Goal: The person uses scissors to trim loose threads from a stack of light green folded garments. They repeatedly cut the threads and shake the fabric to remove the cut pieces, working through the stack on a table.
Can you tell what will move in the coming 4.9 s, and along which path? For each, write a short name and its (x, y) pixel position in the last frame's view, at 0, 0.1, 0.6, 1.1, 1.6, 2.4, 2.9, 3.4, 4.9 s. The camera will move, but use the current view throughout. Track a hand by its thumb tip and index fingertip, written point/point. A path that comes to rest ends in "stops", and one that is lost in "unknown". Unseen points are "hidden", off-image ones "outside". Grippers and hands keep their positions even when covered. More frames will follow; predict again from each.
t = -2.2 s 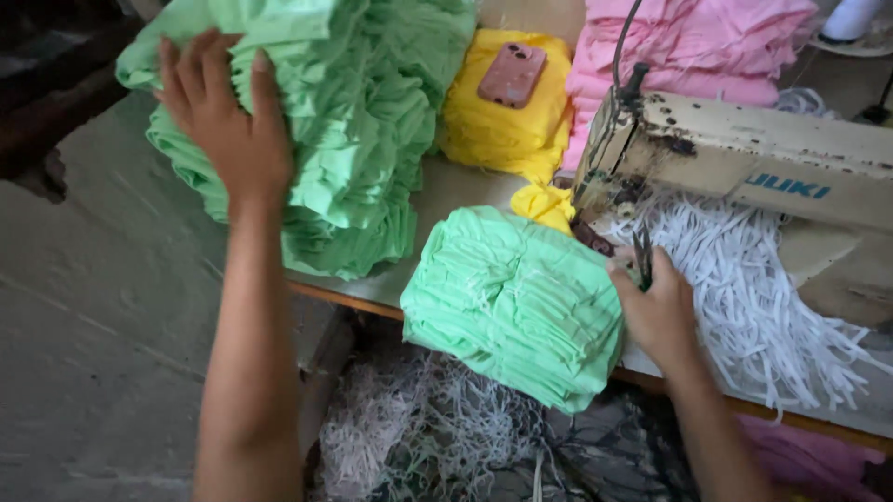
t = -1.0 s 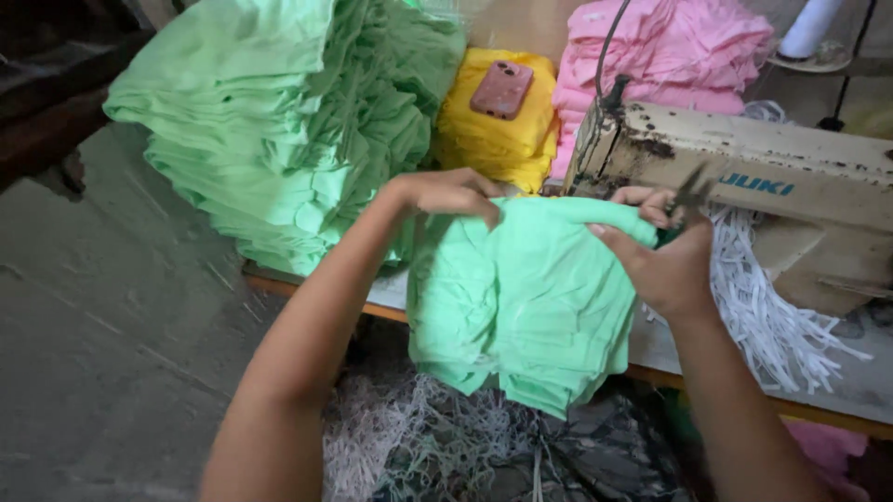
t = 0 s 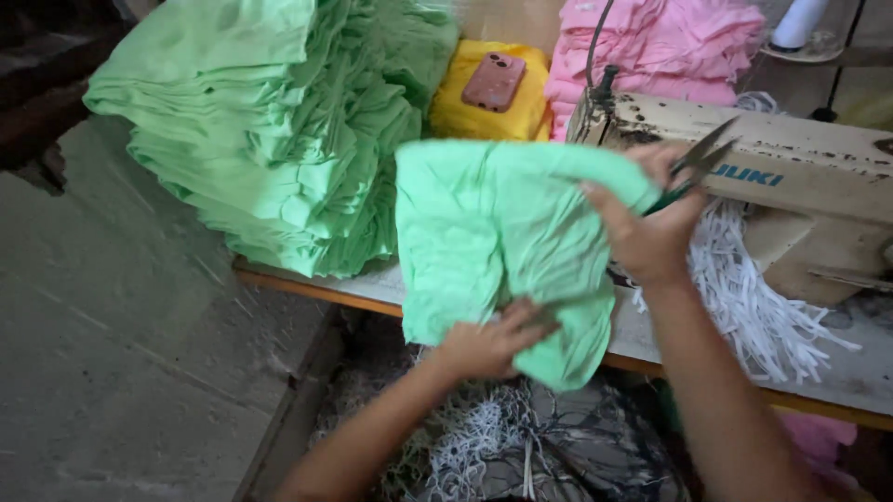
dark green thread snips: (689, 170) (731, 151) (885, 167) (892, 283) (855, 263) hidden hidden hidden (575, 405)
small stack of light green garments: (509, 251) (511, 231) (561, 287) (545, 410) (528, 391) (567, 384) (553, 333) (576, 287) (519, 282)
left hand: (524, 362)/(559, 322) (536, 331)/(558, 280) (494, 322)/(472, 228) (484, 374)/(436, 340) (361, 445)/(381, 342) outside/(436, 464) (455, 273)/(454, 218) (461, 237)/(402, 190) (535, 368)/(533, 377)
right hand: (587, 180)/(644, 186) (607, 164)/(676, 163) (677, 206)/(778, 209) (730, 348)/(783, 326) (665, 336)/(710, 296) unknown

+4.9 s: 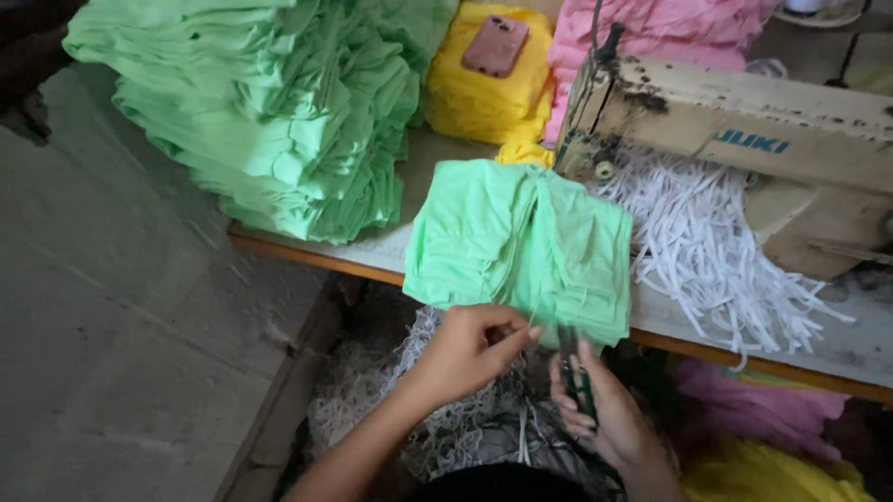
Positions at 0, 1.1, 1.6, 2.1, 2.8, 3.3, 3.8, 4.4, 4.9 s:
dark green thread snips: (575, 374) (623, 386) (586, 362) (570, 341) (638, 395) (569, 397) (562, 385) (518, 336) (547, 358)
left hand: (537, 333)/(534, 343) (579, 317)/(562, 330) (550, 339)/(552, 344) (535, 343)/(542, 348) (583, 344)/(582, 359) (536, 369)/(531, 380) (500, 318)/(493, 310) (486, 326)/(490, 325) (491, 323)/(478, 313)
right hand: (581, 344)/(550, 379) (630, 356)/(603, 393) (588, 335)/(566, 372) (567, 316)/(557, 355) (641, 367)/(615, 399) (565, 368)/(553, 404) (558, 360)/(550, 399) (513, 306)/(504, 347) (541, 332)/(534, 372)

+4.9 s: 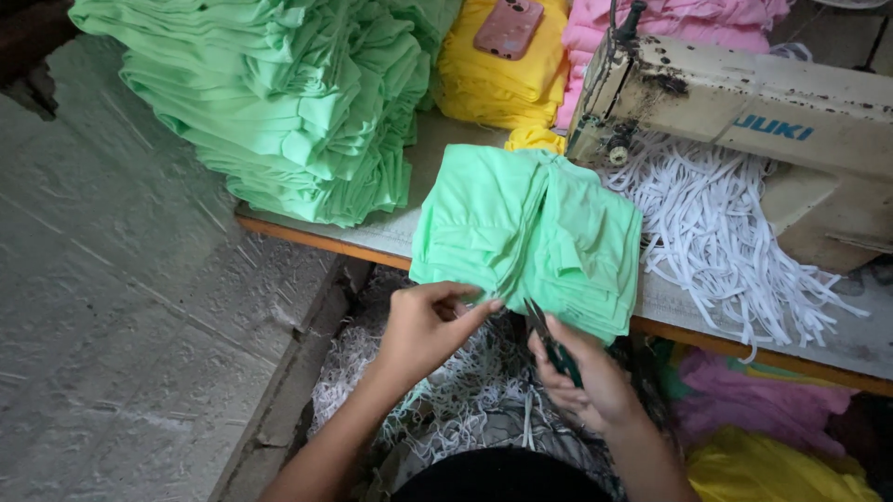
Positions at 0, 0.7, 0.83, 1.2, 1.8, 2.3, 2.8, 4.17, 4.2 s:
dark green thread snips: (553, 344) (521, 342) (523, 343) (520, 338) (515, 337) (564, 364) (552, 365) (533, 348) (533, 349)
left hand: (498, 308)/(484, 298) (481, 325)/(477, 337) (479, 328)/(477, 339) (482, 330)/(479, 341) (485, 334)/(479, 348) (501, 293)/(500, 310) (448, 397)/(443, 402) (491, 317)/(490, 331) (488, 322)/(486, 338)
right hand: (547, 318)/(539, 358) (514, 318)/(509, 356) (516, 319)/(511, 359) (514, 314)/(509, 354) (507, 315)/(507, 352) (558, 336)/(551, 375) (549, 341)/(542, 377) (526, 324)/(518, 359) (525, 324)/(518, 359)

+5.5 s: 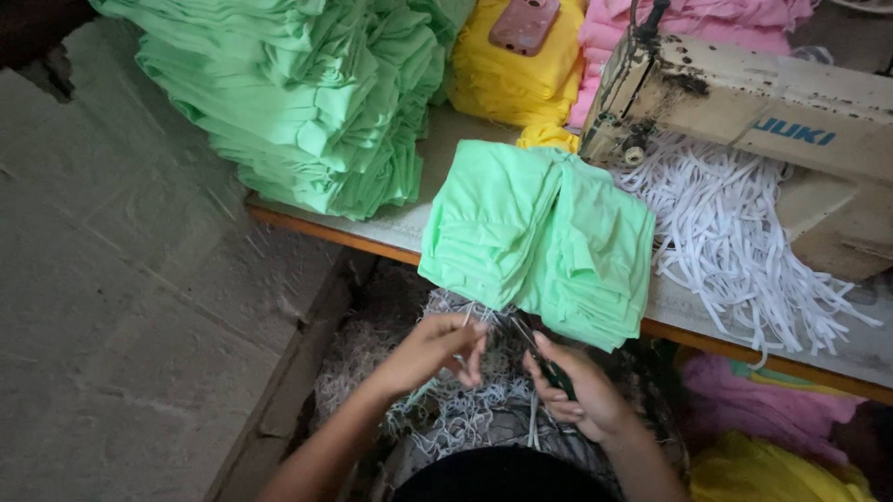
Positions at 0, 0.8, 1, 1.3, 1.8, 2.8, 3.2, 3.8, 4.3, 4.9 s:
dark green thread snips: (543, 361) (525, 356) (517, 354) (513, 355) (513, 354) (536, 349) (550, 347) (533, 336) (529, 332) (538, 340)
left hand: (483, 326)/(482, 354) (474, 349)/(474, 373) (474, 354)/(469, 380) (474, 355)/(469, 380) (474, 362)/(467, 388) (494, 312)/(492, 325) (504, 299)/(499, 305) (497, 308)/(495, 316) (497, 342)/(497, 337) (495, 316)/(489, 324)
right hand: (537, 337)/(530, 374) (515, 332)/(513, 369) (508, 333)/(505, 368) (499, 331)/(506, 369) (501, 330)/(509, 367) (527, 323)/(525, 359) (543, 321)/(539, 356) (525, 315)/(525, 350) (518, 305)/(517, 344) (530, 314)/(533, 353)

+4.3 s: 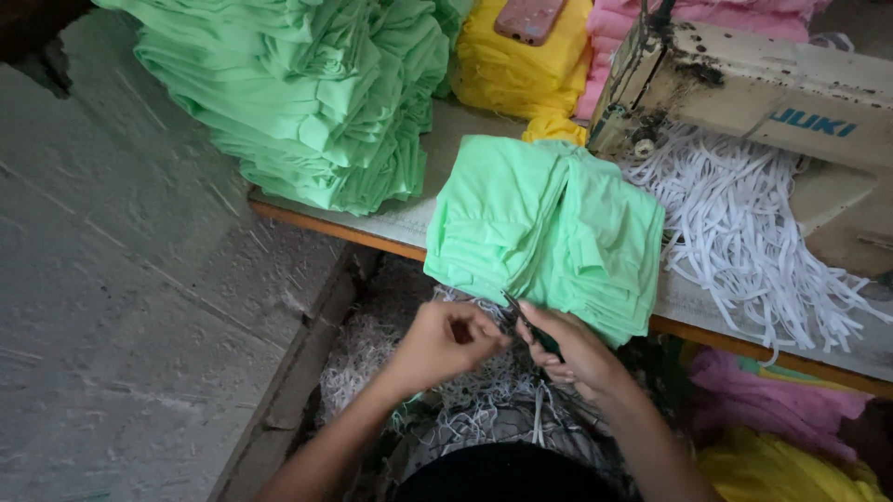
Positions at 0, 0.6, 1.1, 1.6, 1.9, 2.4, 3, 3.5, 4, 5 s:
dark green thread snips: (533, 328) (542, 336) (536, 352) (556, 372) (563, 366) (554, 351) (556, 349) (553, 348) (557, 348) (664, 291)
left hand: (500, 338)/(500, 333) (498, 311)/(492, 319) (480, 320)/(492, 331) (528, 308)/(531, 325) (501, 330)/(507, 348) (512, 357)/(502, 378) (504, 329)/(499, 338) (519, 327)/(520, 333) (527, 343)/(529, 332) (557, 332)/(564, 320)
right hand: (522, 300)/(521, 339) (534, 310)/(537, 349) (527, 334)/(531, 370) (553, 353)/(547, 390) (557, 342)/(553, 378) (542, 325)/(543, 358) (547, 331)/(552, 365) (547, 331)/(550, 364) (557, 351)/(555, 366) (620, 319)/(631, 266)

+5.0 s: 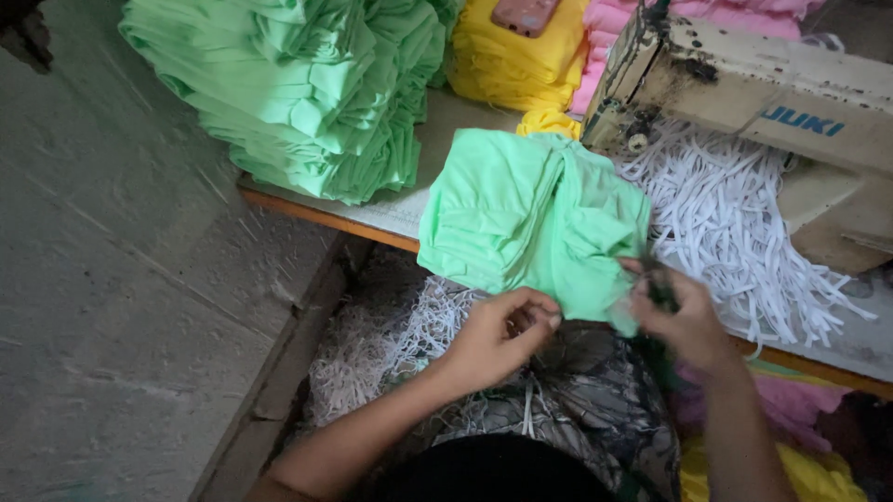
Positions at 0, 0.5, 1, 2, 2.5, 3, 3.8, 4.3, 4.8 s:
dark green thread snips: (657, 286) (675, 246) (690, 265) (665, 203) (670, 195) (652, 234) (562, 369) (538, 358) (534, 328)
left hand: (552, 324)/(559, 313) (560, 333)/(578, 294) (569, 321)/(571, 291) (470, 223)/(471, 210) (467, 211)/(475, 187) (523, 292)/(521, 282) (527, 287)/(515, 287) (508, 321)/(511, 317) (508, 342)/(511, 338)
right hand: (614, 312)/(625, 261) (646, 272)/(645, 258) (641, 303)/(652, 280) (618, 259)/(628, 216) (623, 251)/(627, 217) (599, 277)/(625, 223) (524, 365)/(552, 385) (525, 346)/(529, 374) (528, 296)/(523, 337)

